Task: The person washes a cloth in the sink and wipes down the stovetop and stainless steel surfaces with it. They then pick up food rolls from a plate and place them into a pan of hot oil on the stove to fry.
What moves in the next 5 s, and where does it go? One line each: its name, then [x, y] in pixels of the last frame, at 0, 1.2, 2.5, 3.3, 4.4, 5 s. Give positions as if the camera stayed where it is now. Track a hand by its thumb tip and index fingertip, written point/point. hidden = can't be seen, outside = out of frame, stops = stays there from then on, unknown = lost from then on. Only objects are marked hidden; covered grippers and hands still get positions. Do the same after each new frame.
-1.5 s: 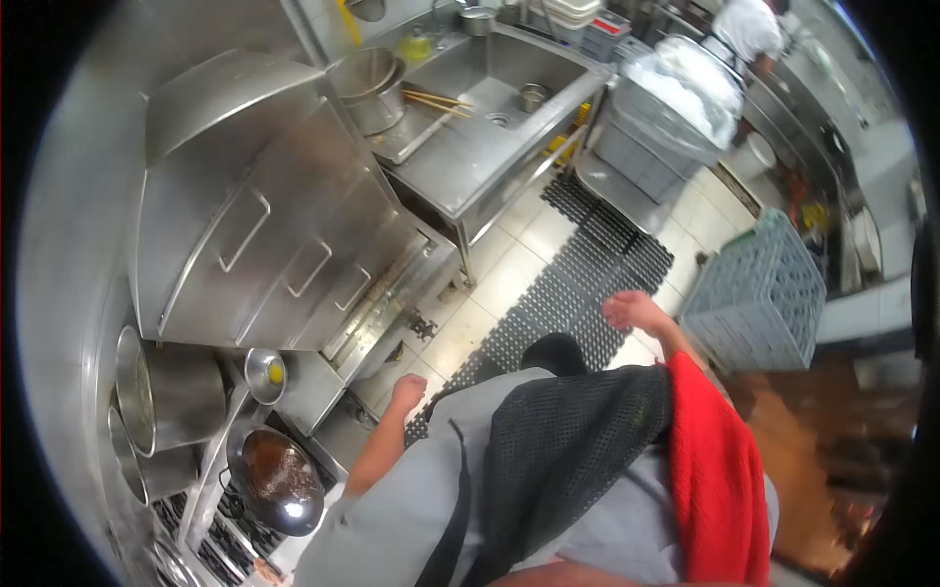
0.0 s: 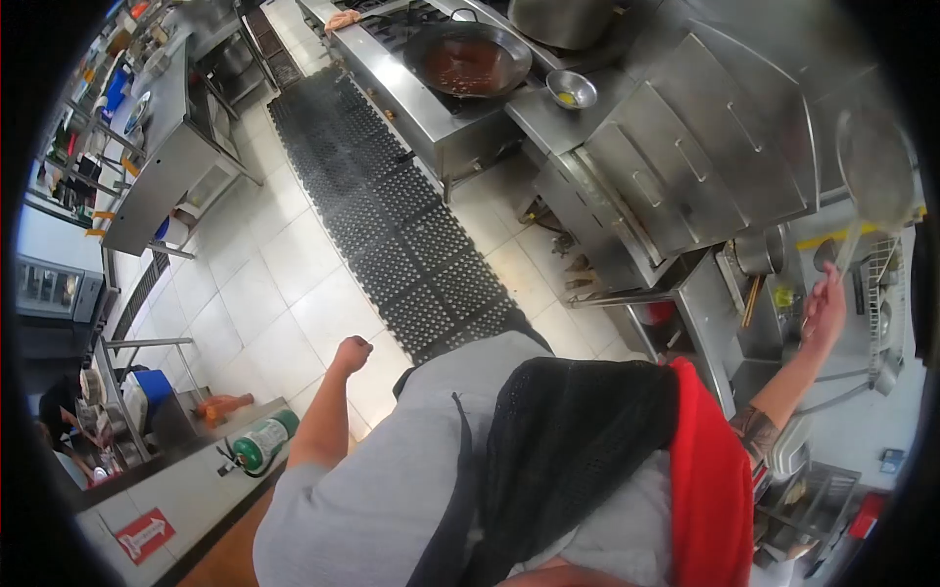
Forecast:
wire skimmer with long handle: [872, 179] [460, 61] stops
white plate: hidden [146, 69] [136, 86] [153, 79] [164, 90] [164, 90]
spring roll: hidden hidden [132, 100] [159, 100] [162, 72] [203, 14]
spring roll: hidden hidden [136, 100] [136, 100] [165, 82] [198, 40]
left hand: [369, 345]/[366, 347] [216, 158]/[216, 163] [150, 95]/[147, 98] [166, 82]/[163, 84] [158, 73]/[156, 81] [188, 35]/[188, 36]
right hand: [832, 274]/[823, 262] [447, 91]/[443, 100] [208, 36]/[209, 36] [158, 90]/[155, 95] [159, 66]/[158, 71] [206, 9]/[205, 11]

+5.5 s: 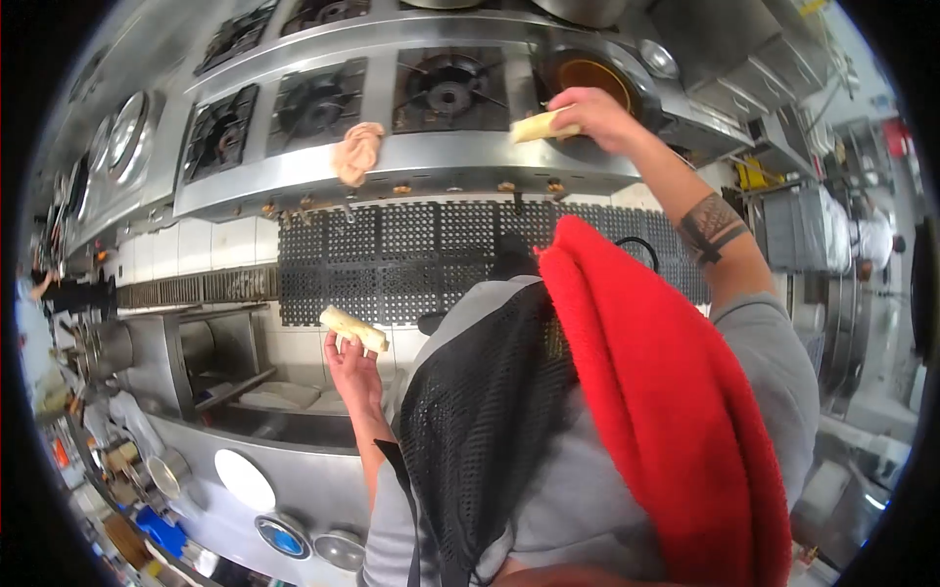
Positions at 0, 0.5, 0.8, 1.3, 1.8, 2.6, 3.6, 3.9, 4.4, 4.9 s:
spring roll: [540, 126] [610, 79] [582, 70] [585, 63] [589, 71] stops
spring roll: [354, 329] [446, 254] [493, 291] [515, 315] [527, 344] [674, 243] [598, 84] stops
left hand: [354, 340]/[335, 328] [467, 247]/[446, 237] [518, 276]/[495, 271] [540, 301]/[516, 298] [550, 338]/[526, 335] [689, 251]/[665, 243] [627, 231]/[623, 233] [620, 289]/[616, 289] [564, 419]/[564, 422] [568, 414]/[563, 413]
right hand: [556, 123]/[550, 111] [614, 78]/[610, 71] [589, 64]/[588, 63] [594, 57]/[595, 56] [612, 43]/[612, 39] [693, 269]/[685, 238] [608, 78]/[607, 75] [637, 61]/[639, 60] [738, 214]/[737, 216] [717, 267]/[715, 266]

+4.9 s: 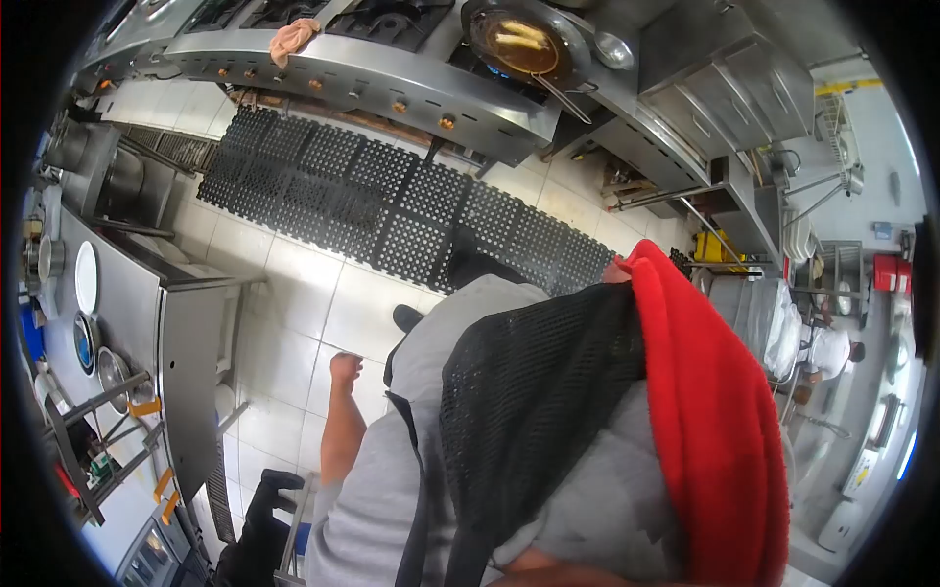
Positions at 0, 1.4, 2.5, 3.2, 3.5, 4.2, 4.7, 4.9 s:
left hand: [360, 358]/[357, 356] [306, 171]/[308, 173] [317, 168]/[317, 171] [326, 143]/[323, 150] [339, 149]/[339, 155] [326, 159]/[321, 166] [355, 189]/[352, 195] [364, 216]/[362, 222]
right hand: [598, 258]/[597, 259] [568, 78]/[571, 85] [624, 222]/[628, 227] [549, 234]/[546, 244] [527, 220]/[524, 228] [600, 156]/[584, 171] [572, 106]/[566, 109] [586, 108]/[580, 110]

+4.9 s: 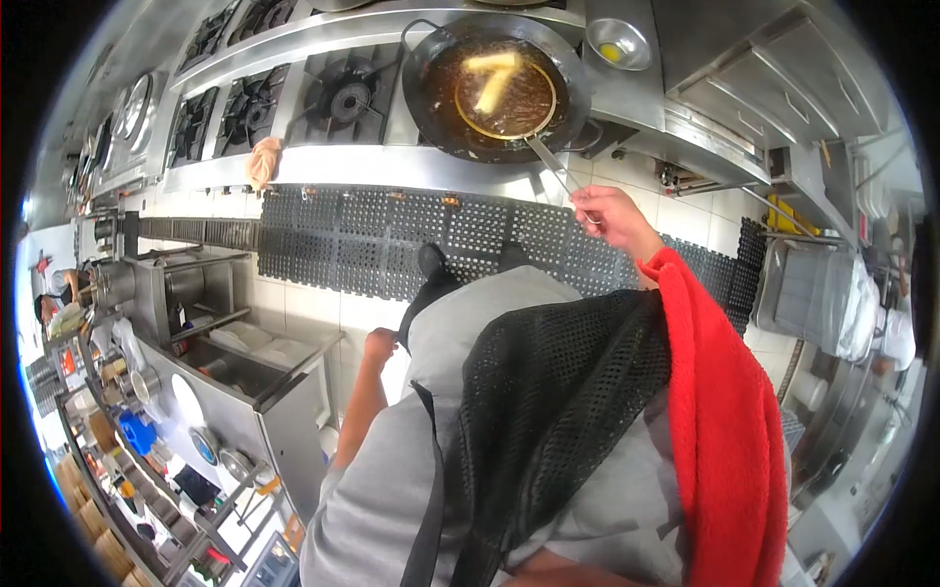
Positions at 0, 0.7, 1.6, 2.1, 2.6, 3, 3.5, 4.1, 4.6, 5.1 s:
left hand: [394, 333]/[395, 336] [406, 326]/[406, 327] [371, 309]/[371, 313] [361, 276]/[364, 279] [353, 270]/[353, 278] [337, 269]/[338, 276] [373, 323]/[370, 326] [396, 371]/[390, 367] [398, 355]/[391, 350] [391, 351]/[384, 345]
right hand: [578, 200]/[573, 201] [556, 186]/[555, 185] [528, 186]/[528, 189] [582, 306]/[594, 313] [556, 334]/[559, 339] [558, 306]/[557, 316] [590, 303]/[589, 309] [587, 286]/[592, 291] [599, 304]/[603, 311] [593, 316]/[595, 324]

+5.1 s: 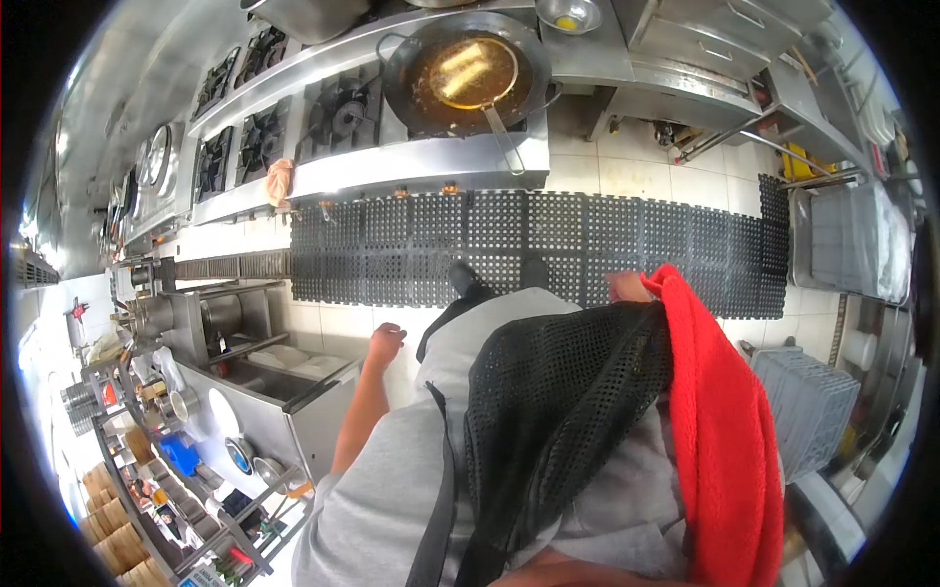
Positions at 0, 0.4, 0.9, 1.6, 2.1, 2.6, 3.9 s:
left hand: [405, 333]/[399, 330] [414, 354]/[408, 350] [396, 380]/[394, 376] [406, 438]/[408, 440] [404, 429]/[404, 424] [386, 417]/[383, 413] [238, 338]/[246, 337]
right hand: [607, 278]/[611, 287] [604, 264]/[610, 273] [578, 289]/[583, 287] [471, 305]/[480, 306] [394, 239]/[404, 238] [343, 245]/[347, 245] [246, 211]/[251, 202]

